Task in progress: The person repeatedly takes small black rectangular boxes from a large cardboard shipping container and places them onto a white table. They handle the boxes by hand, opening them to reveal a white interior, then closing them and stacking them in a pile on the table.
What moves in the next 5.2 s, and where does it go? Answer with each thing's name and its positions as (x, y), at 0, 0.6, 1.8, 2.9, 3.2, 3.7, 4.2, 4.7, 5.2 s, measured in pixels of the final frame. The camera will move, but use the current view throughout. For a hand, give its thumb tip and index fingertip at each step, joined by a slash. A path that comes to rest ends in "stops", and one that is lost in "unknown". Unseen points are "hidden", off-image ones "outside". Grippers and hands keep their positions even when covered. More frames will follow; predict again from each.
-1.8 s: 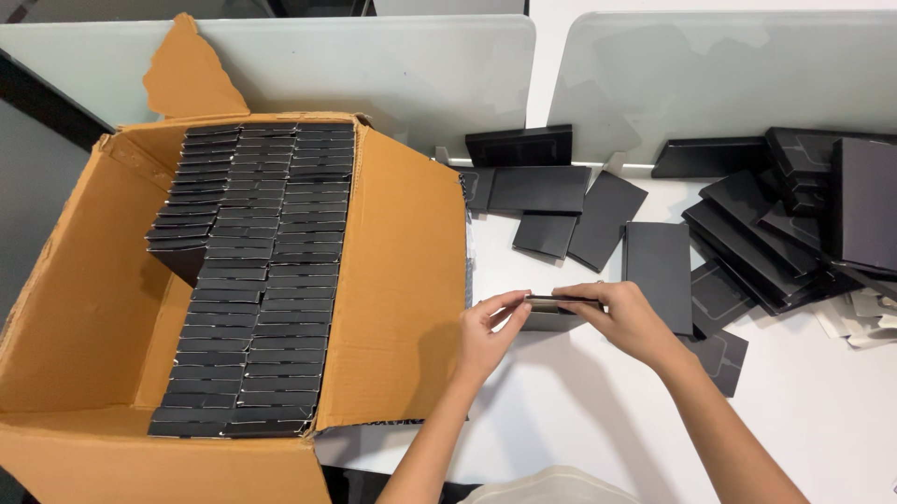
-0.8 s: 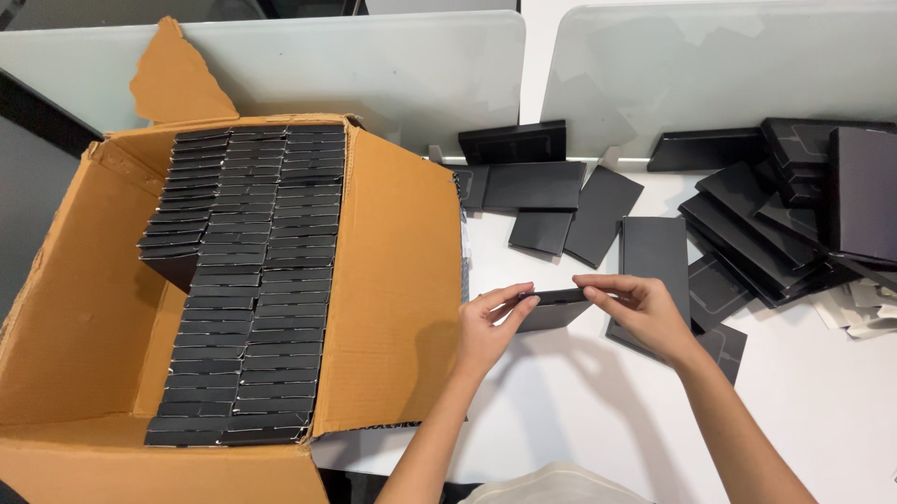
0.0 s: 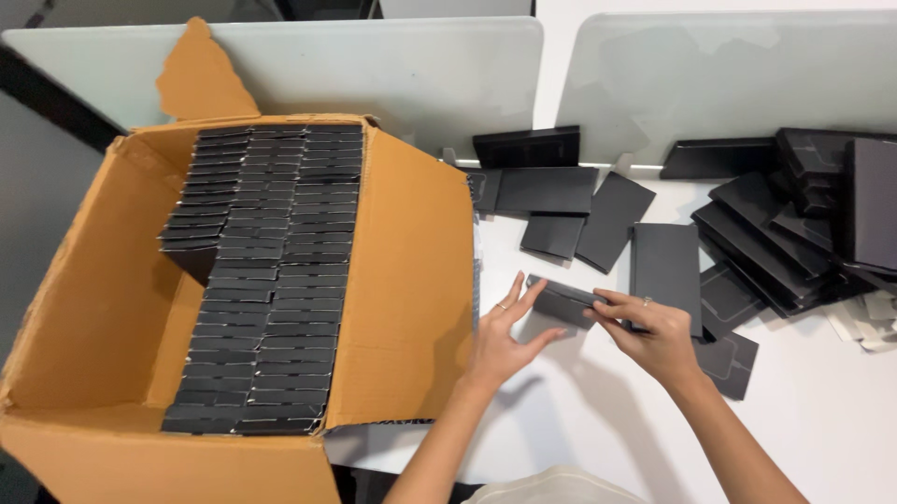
small black rectangular box: (563, 302) (287, 265) (202, 261) (178, 269) stops
small black box with printed outline: (484, 189) (484, 189) (484, 189) (485, 197) (522, 248) (522, 276) (519, 316) (532, 343) (535, 349)
small black rectangular box: (545, 190) (545, 190) (545, 190) (565, 195) (575, 213) stops
left hand: (564, 336)/(541, 281) (338, 283)/(161, 335) (181, 235)/(150, 215) (456, 272)/(438, 237) (482, 298)/(467, 257) (518, 368)/(505, 320) (525, 363)/(513, 328) (514, 344)/(511, 323) (519, 347)/(513, 333)
right hand: (593, 312)/(598, 306) (435, 343)/(438, 326) (458, 287)/(448, 270) (495, 262)/(503, 220) (526, 329)/(541, 294) (524, 344)/(541, 298) (546, 364)/(548, 340) (559, 346)/(557, 322) (564, 339)/(560, 333)

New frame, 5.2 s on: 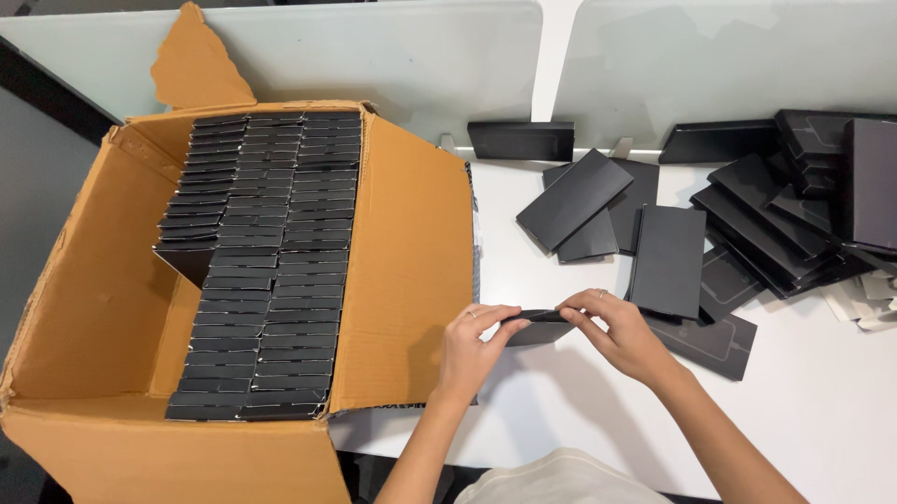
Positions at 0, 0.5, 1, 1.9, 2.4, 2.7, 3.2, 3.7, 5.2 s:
left hand: (521, 324)/(516, 311) (521, 314)/(516, 302) (523, 321)/(520, 301) (509, 320)/(516, 295) (500, 321)/(510, 298) (497, 317)/(509, 295) (491, 313)/(510, 296) (509, 324)/(511, 299) (531, 348)/(522, 318)
right hand: (565, 316)/(560, 312) (566, 326)/(563, 309) (564, 310)/(568, 301) (578, 325)/(570, 321) (582, 329)/(542, 320) (584, 327)/(551, 338) (590, 334)/(549, 324) (583, 324)/(554, 316) (577, 336)/(566, 319)

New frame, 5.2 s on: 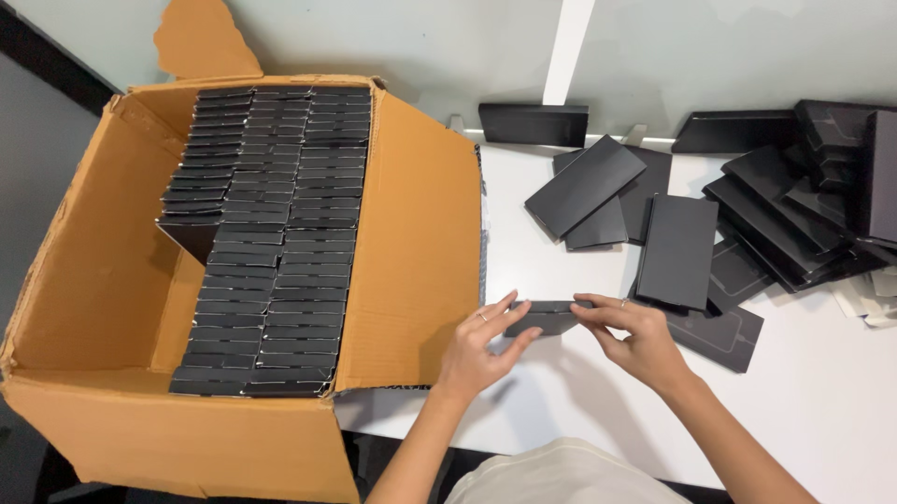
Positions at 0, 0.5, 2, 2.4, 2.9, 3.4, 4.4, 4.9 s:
small black box with printed outline: (544, 316) (451, 273) (181, 247) stops
small black rectangular box: (584, 186) (584, 186) (584, 186) (584, 184) (590, 183) (576, 269) (574, 283) (565, 279)
left hand: (537, 335)/(529, 304) (506, 294)/(388, 280) (444, 234)/(431, 199) (494, 230)/(482, 200) (494, 224)/(487, 201) (571, 262)/(564, 238) (566, 284)/(561, 267) (557, 263)/(553, 266)
right hand: (583, 324)/(573, 306) (505, 331)/(498, 319) (563, 239)/(588, 193) (629, 171)/(668, 172) (631, 178)/(647, 159) (596, 274)/(596, 252) (598, 280)/(592, 264) (591, 282)/(601, 251)

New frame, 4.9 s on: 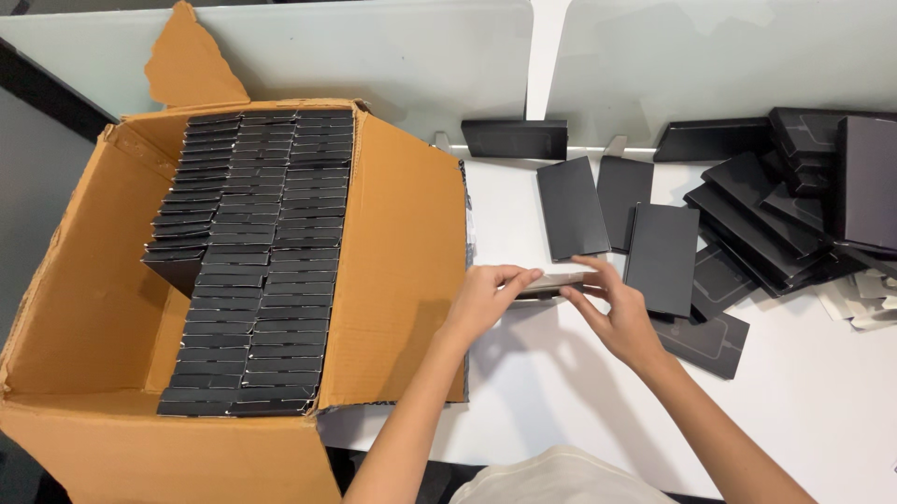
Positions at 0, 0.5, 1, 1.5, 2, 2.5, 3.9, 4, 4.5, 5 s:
left hand: (534, 275)/(532, 277) (522, 275)/(532, 271) (522, 282)/(529, 270) (522, 281)/(528, 267) (519, 276)/(525, 268) (513, 273)/(529, 266) (502, 282)/(527, 269) (503, 281)/(530, 268) (501, 281)/(529, 269) (499, 274)/(530, 270)
right hand: (567, 292)/(576, 262) (588, 287)/(574, 262) (591, 288)/(565, 287) (590, 292)/(548, 296) (583, 293)/(549, 297) (583, 295)/(550, 294) (571, 282)/(572, 269) (570, 279)/(576, 259) (579, 260)/(573, 256) (580, 278)/(573, 269)

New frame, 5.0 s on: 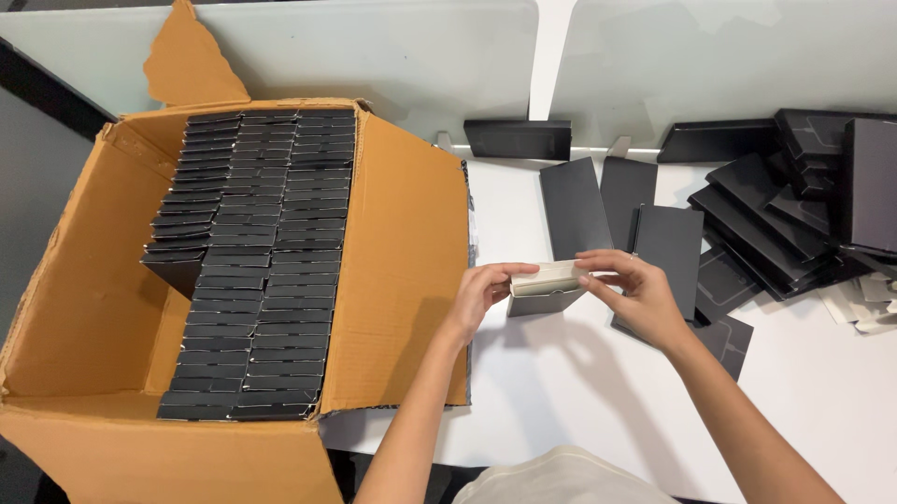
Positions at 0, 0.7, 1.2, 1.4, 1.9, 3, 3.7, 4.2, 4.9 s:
small black rectangular box: (544, 291) (544, 291) (546, 287) (546, 289) (546, 289) (551, 293) (539, 300) (336, 266) (153, 268)
left hand: (501, 276)/(533, 271) (520, 280)/(535, 270) (527, 281)/(538, 265) (528, 282)/(538, 266) (525, 281)/(535, 266) (538, 286)/(540, 271) (552, 341)/(521, 267) (408, 276)/(272, 278) (199, 278)/(111, 250)
right hand: (584, 280)/(577, 270) (559, 254)/(557, 245) (562, 307)/(559, 286) (561, 300)/(559, 282) (581, 287)/(578, 269) (580, 282)/(579, 270) (560, 303)/(571, 299) (467, 318)/(482, 282) (394, 284)/(383, 272)

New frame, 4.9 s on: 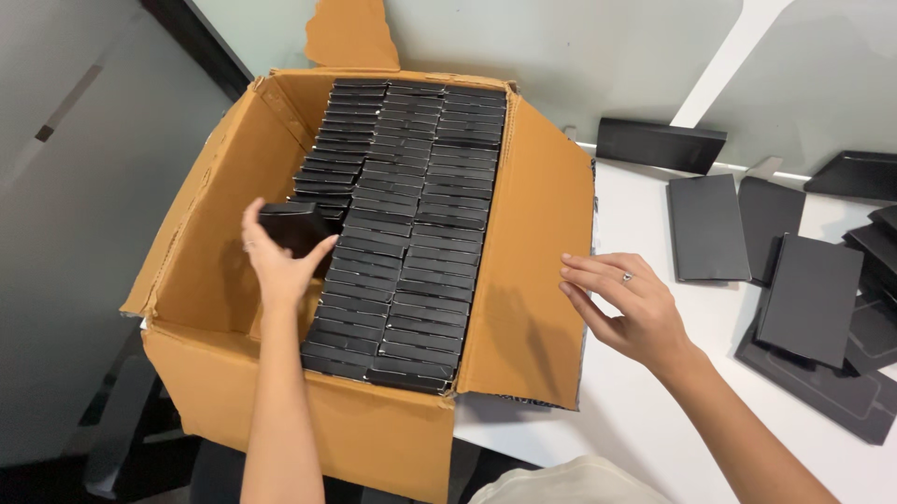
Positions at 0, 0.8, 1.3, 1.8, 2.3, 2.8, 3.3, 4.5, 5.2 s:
small black rectangular box: (708, 228) (708, 228) (684, 250) (693, 306) (712, 289) (704, 322) (706, 331) (712, 333) (697, 325)
slim black rectangular box: (660, 146) (660, 146) (643, 149) (659, 183) stops
left hand: (333, 243)/(261, 204) (515, 245)/(519, 203) (644, 269)/(644, 247) (695, 273)/(685, 252) (655, 268)/(637, 247) (685, 320)/(696, 296) (699, 333)/(701, 310) (695, 331)/(688, 297) (665, 316)/(674, 301)
right hand: (568, 285)/(566, 271) (706, 263)/(764, 247) (715, 296)/(722, 293) (729, 355)/(723, 336) (764, 333)/(760, 317) (713, 323)/(706, 304) (721, 327)/(710, 315) (732, 334)/(722, 299) (746, 343)/(706, 331)

